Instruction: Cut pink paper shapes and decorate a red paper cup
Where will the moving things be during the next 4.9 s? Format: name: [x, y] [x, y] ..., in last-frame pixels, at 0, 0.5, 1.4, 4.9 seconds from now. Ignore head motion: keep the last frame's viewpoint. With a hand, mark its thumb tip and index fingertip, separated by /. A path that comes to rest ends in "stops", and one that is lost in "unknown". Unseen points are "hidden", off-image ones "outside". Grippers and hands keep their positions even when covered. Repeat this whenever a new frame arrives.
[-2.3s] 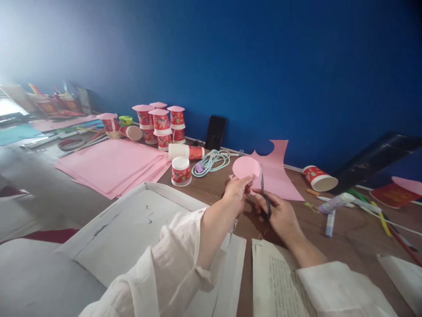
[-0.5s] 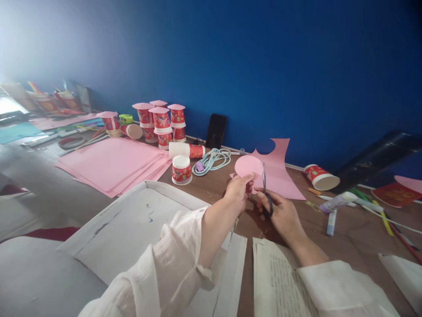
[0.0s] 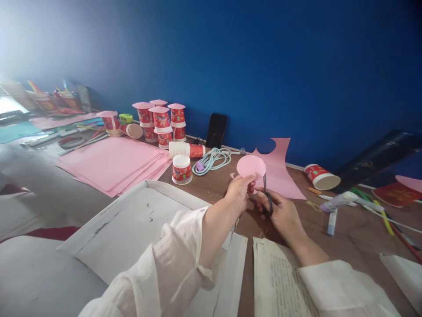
pink paper circle: [251, 166] [251, 167] [274, 180] [256, 173]
black-handled scissors: [266, 192] [265, 192] [302, 189] [272, 192]
left hand: [258, 172]/[253, 177] [258, 172]/[253, 176] [280, 186]/[273, 186] [259, 172]/[258, 172]
right hand: [256, 194]/[254, 189] [257, 193]/[254, 189] [287, 188]/[288, 175] [263, 194]/[259, 190]

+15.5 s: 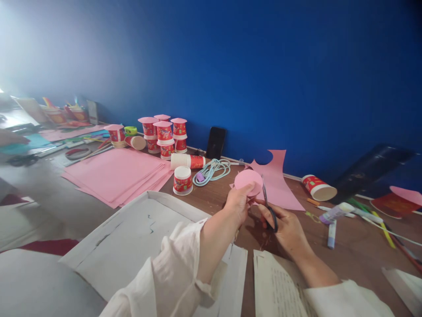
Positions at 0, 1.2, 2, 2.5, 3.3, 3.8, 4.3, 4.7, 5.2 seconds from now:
right hand: [258, 206]/[254, 202] [258, 206]/[255, 211] [261, 205]/[257, 202] [264, 203]/[259, 200] [264, 205]/[257, 201] [265, 206]/[258, 199] [267, 206]/[259, 198] stops

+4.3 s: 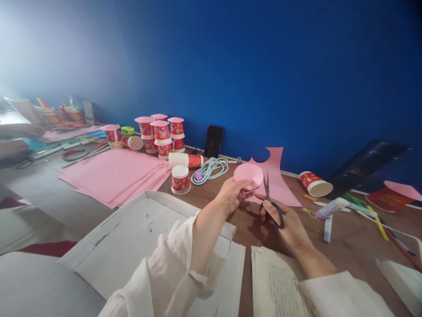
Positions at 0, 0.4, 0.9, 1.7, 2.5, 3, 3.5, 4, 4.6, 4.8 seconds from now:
pink paper circle: [249, 176] [252, 176] [252, 176] [255, 178] [254, 179] [253, 179] [250, 179] [250, 179] [263, 194] [267, 202]
black-handled scissors: [268, 198] [270, 197] [271, 198] [272, 197] [272, 197] [271, 197] [270, 199] [269, 198] [291, 196] [291, 197]
left hand: [254, 180]/[251, 176] [254, 179]/[249, 179] [255, 178]/[250, 180] [258, 183]/[252, 183] [258, 184]/[253, 183] [257, 183]/[252, 183] [256, 182]/[251, 179] [256, 183]/[251, 180] [265, 200]/[264, 195] [267, 208]/[265, 204]
right hand: [264, 202]/[257, 196] [265, 201]/[258, 196] [265, 201]/[259, 196] [265, 199]/[259, 197] [264, 198]/[259, 199] [264, 199]/[259, 196] [263, 199]/[259, 197] [262, 200]/[258, 197] [275, 197]/[278, 185] [276, 198]/[277, 187]

